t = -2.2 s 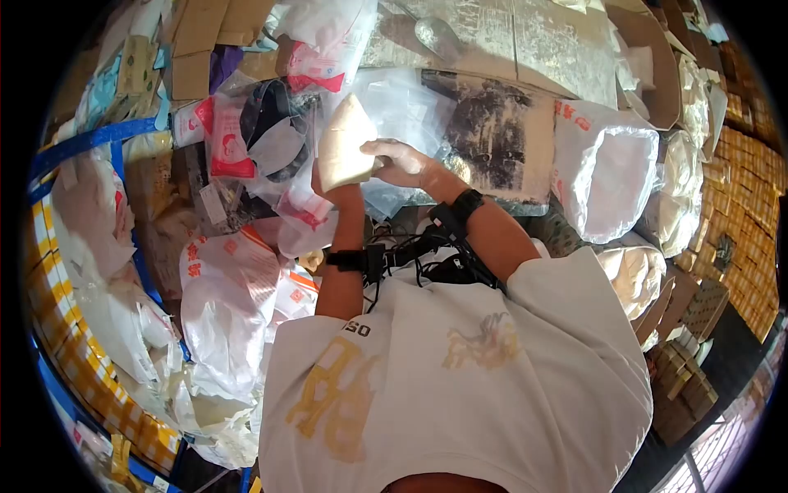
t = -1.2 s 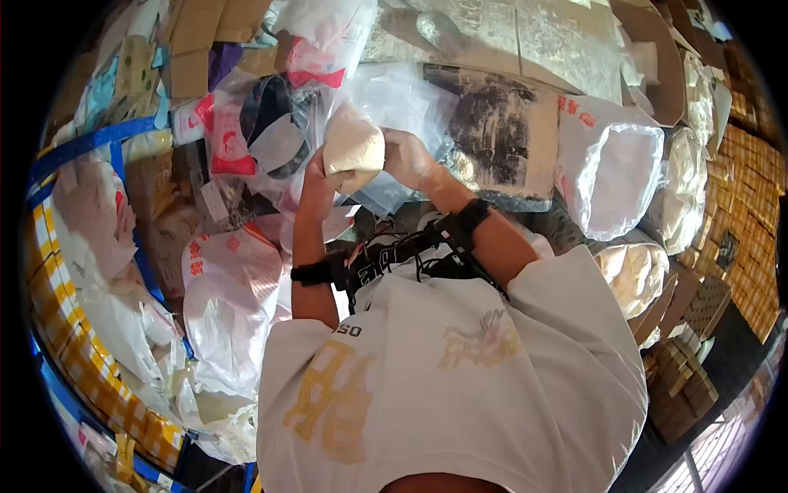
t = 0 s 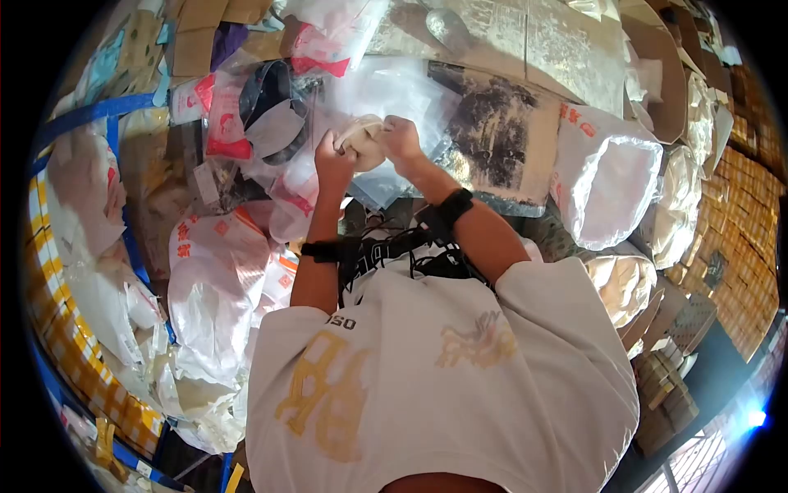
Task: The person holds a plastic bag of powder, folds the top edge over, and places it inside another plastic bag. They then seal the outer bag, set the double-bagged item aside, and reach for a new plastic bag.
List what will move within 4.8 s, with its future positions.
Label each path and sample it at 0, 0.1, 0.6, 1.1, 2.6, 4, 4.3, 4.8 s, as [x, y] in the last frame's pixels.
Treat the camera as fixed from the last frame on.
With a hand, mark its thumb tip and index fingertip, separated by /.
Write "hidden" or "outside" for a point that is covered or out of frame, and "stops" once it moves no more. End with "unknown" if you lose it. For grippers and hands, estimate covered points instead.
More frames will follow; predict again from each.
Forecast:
plastic bag of beige powder: [362, 142] [363, 140] [354, 142] [359, 147] [366, 154] [373, 151] stops
left hand: [353, 149]/[345, 143] [358, 151]/[350, 142] [337, 148]/[335, 155] [350, 155]/[341, 159] [336, 167]/[328, 167] [371, 143]/[361, 142] [363, 143]/[357, 149] [361, 141]/[353, 147]
right hand: [373, 129]/[377, 136] [383, 126]/[387, 135] [372, 135]/[372, 134] [382, 142]/[388, 134] [392, 137]/[407, 138] [383, 124]/[381, 135] stops

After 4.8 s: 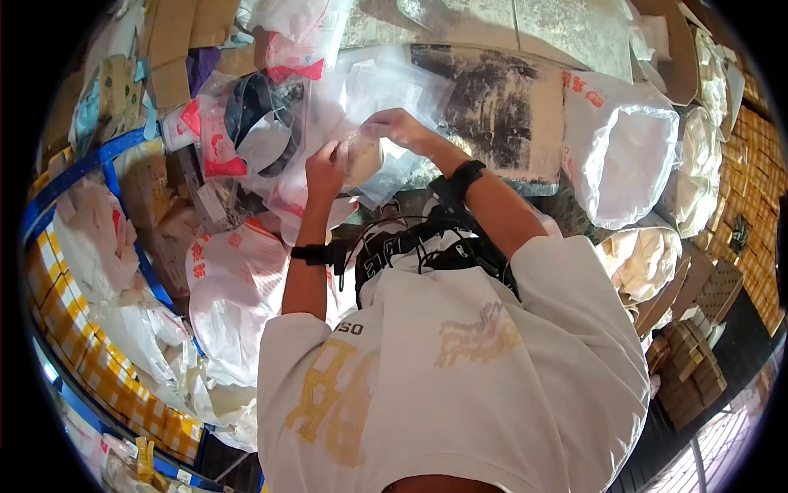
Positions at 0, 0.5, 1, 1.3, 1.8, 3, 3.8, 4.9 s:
clear zip bag with red seal: [358, 150] [361, 146] [360, 146] [360, 147] [359, 146] [341, 154] [346, 152] [356, 144]
left hand: [345, 145]/[340, 152] [352, 136]/[344, 142] [348, 136]/[337, 146] [346, 135]/[337, 144] [348, 133]/[342, 134] [314, 179]/[321, 183] [333, 167]/[329, 165] [344, 137]/[340, 139]
right hand: [365, 127]/[362, 132] [360, 128]/[357, 131] [357, 123]/[354, 131] [354, 123]/[350, 131] [353, 120]/[353, 127] [353, 114]/[353, 127] [349, 133]/[349, 135] [354, 125]/[351, 127]

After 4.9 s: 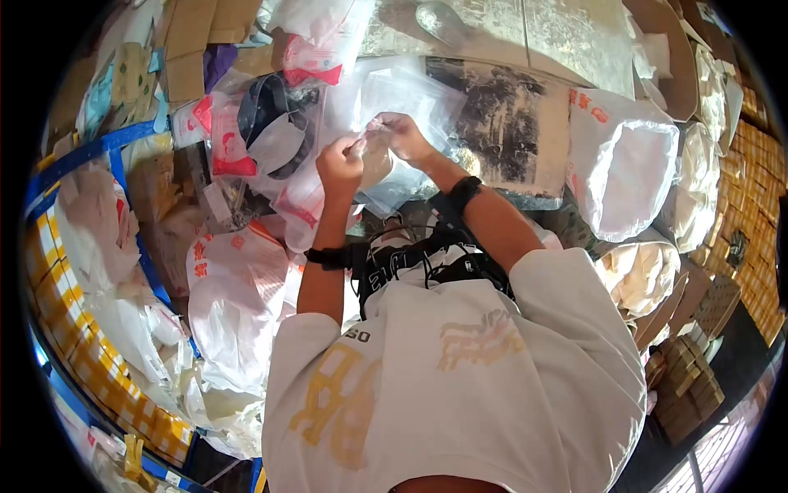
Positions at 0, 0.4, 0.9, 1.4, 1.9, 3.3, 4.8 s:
plastic bag of beige powder: [374, 161] [365, 167] [341, 196] [491, 263] [618, 286] hidden hidden
clear zip bag with red seal: [372, 149] [351, 161] [335, 187] [499, 253] [624, 283] hidden hidden
clear zip bag with red seal: hidden hidden hidden hidden hidden [417, 182] [367, 138]
left hand: [361, 142]/[356, 144] [333, 189]/[327, 190] [372, 213]/[376, 192] [464, 281]/[469, 263] [571, 261]/[569, 252] [411, 229]/[412, 218] [338, 203]/[338, 203]
right hand: [371, 130]/[368, 132] [363, 132]/[362, 141] [351, 164]/[343, 173] [501, 291]/[481, 258] [615, 301]/[612, 283] [689, 256]/[684, 240] outside

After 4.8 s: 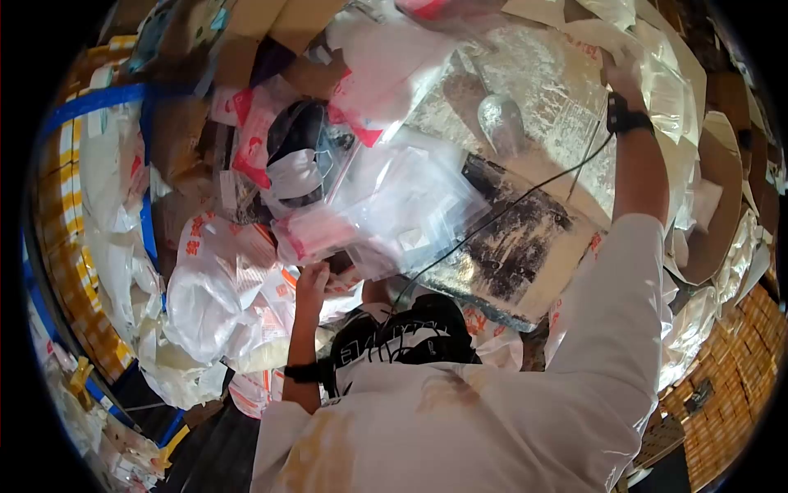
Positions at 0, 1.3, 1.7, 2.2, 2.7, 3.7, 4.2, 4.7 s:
plastic bag of beige powder: [597, 41] [414, 201] [414, 225] stops
clear zip bag with red seal: [376, 222] [318, 262] [329, 290] [330, 296] [325, 293] [324, 301] stops
left hand: [327, 268]/[328, 265] [288, 257]/[291, 252] [328, 305]/[328, 291] [335, 330]/[341, 317] [331, 321]/[339, 309] [328, 323]/[334, 311] stops
right hand: [597, 53]/[617, 46] [421, 249]/[424, 230] [335, 303]/[344, 292] [349, 321]/[350, 313] [342, 326]/[346, 318] [331, 338]/[338, 328] stops

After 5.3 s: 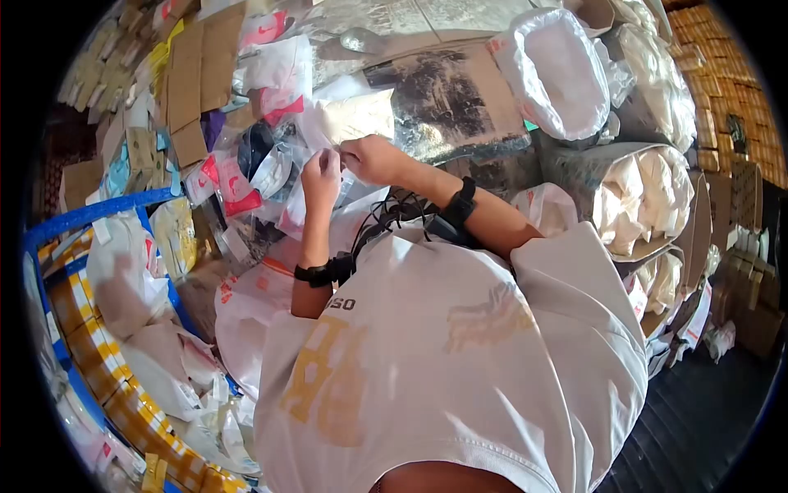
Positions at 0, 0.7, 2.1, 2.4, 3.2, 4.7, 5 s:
plastic bag of beige powder: [358, 116] [358, 116] [347, 113] [337, 115] [356, 158] [370, 179] [369, 180]
clear zip bag with red seal: [339, 166] [365, 159] [301, 212] [293, 218] [323, 139] [346, 156] [345, 156]
left hand: [334, 151]/[338, 162] [358, 134]/[355, 144] [297, 239]/[299, 245] [287, 237]/[290, 244] [313, 147]/[318, 153] [341, 164]/[358, 151] [339, 165]/[357, 149]
right hand: [345, 160]/[348, 159] [374, 135]/[379, 137] [336, 144]/[315, 122] [330, 131]/[321, 121] [326, 112]/[321, 126] [371, 138]/[363, 148] [370, 139]/[360, 151]

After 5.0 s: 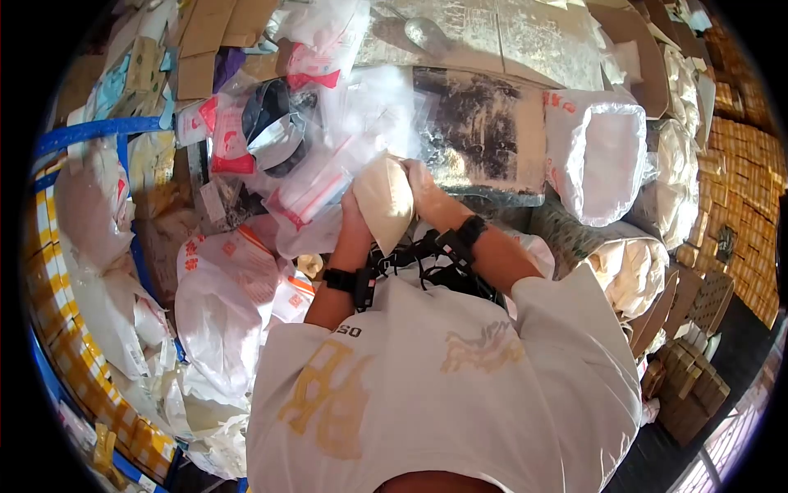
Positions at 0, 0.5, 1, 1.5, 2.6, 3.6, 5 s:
plastic bag of beige powder: [384, 200] [385, 205] [375, 210] [396, 200] [378, 152] [390, 151] [373, 141]
clear zip bag with red seal: [368, 166] [371, 168] [370, 168] [386, 160] [379, 177] [385, 174] [371, 145]
left hand: [360, 176]/[385, 164] [358, 177]/[383, 169] [368, 171]/[383, 169] [384, 171]/[385, 167] [362, 159]/[378, 148] [371, 175]/[369, 157] [357, 123]/[351, 143]
right hand: [401, 157]/[385, 164] [392, 160]/[389, 162] [386, 171]/[385, 172] [398, 160]/[401, 169] [406, 144]/[402, 148] [397, 154]/[402, 148] [378, 116]/[388, 123]

